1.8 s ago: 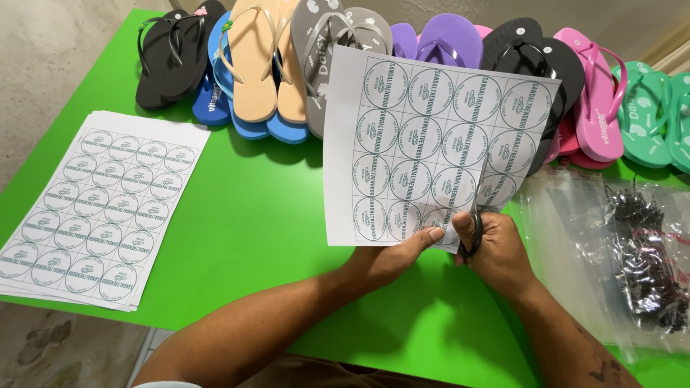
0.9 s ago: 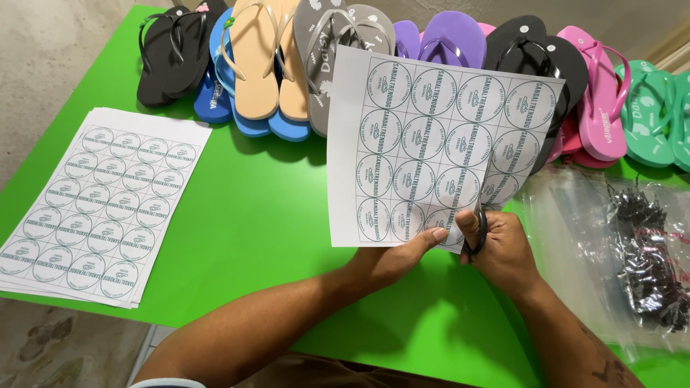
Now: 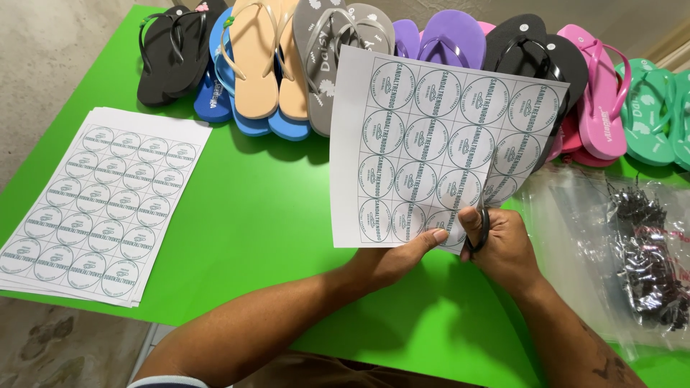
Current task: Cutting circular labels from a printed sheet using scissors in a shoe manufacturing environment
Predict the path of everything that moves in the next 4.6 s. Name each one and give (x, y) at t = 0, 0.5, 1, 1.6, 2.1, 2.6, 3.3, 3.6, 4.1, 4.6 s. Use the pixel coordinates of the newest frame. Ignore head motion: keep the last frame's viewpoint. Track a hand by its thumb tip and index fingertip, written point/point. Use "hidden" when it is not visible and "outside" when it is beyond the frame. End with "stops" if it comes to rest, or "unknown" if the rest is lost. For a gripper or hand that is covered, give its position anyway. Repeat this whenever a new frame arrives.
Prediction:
white sheet printed with round green labels: (437, 151) (434, 150) (428, 155) (429, 159) (429, 158) (427, 159) (431, 162) (431, 161) (435, 165) (435, 166)
left hand: (458, 218)/(444, 203) (455, 215)/(445, 205) (446, 212)/(443, 211) (442, 212)/(446, 211) (435, 221)/(438, 219) (441, 225)/(441, 223) (447, 224)/(446, 227) (448, 230)/(443, 234) (448, 232)/(439, 231) (452, 231)/(440, 222)

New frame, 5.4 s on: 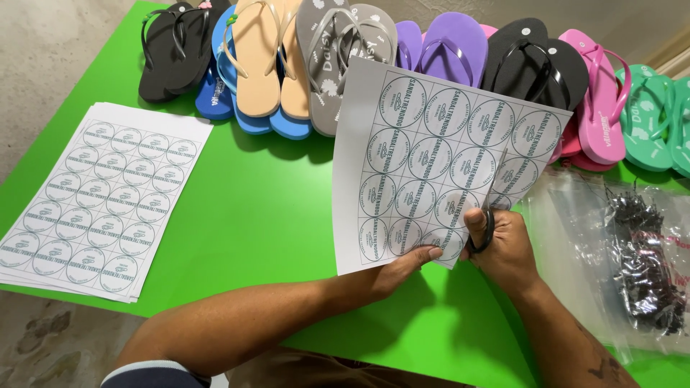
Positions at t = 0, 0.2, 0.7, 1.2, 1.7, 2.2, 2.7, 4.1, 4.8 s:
left hand: (450, 236)/(443, 236) (444, 231)/(442, 230) (432, 231)/(430, 230) (445, 244)/(438, 242) (449, 243)/(441, 243) (451, 241)/(446, 243) (454, 239)/(449, 243) (451, 274)/(451, 216) (280, 91)/(383, 121)
right hand: (463, 203)/(465, 253) (464, 203)/(467, 253) (465, 203)/(468, 253) (472, 200)/(469, 250) (467, 202)/(469, 253) (470, 200)/(470, 252) (470, 200)/(470, 252) (474, 205)/(479, 247) (463, 209)/(464, 247)

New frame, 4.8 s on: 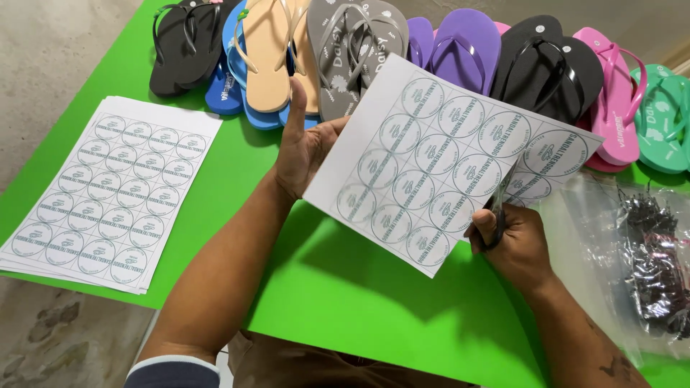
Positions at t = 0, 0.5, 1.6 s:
white sheet printed with round green labels: (442, 164) (416, 199) (407, 214)
black-handled scissors: (498, 208) (471, 218) (465, 223)
left hand: (292, 83)/(394, 116) (350, 98)/(379, 114) (455, 163)/(435, 168)
right hand: (472, 206)/(472, 245) (444, 226)/(460, 255) (444, 233)/(458, 262)

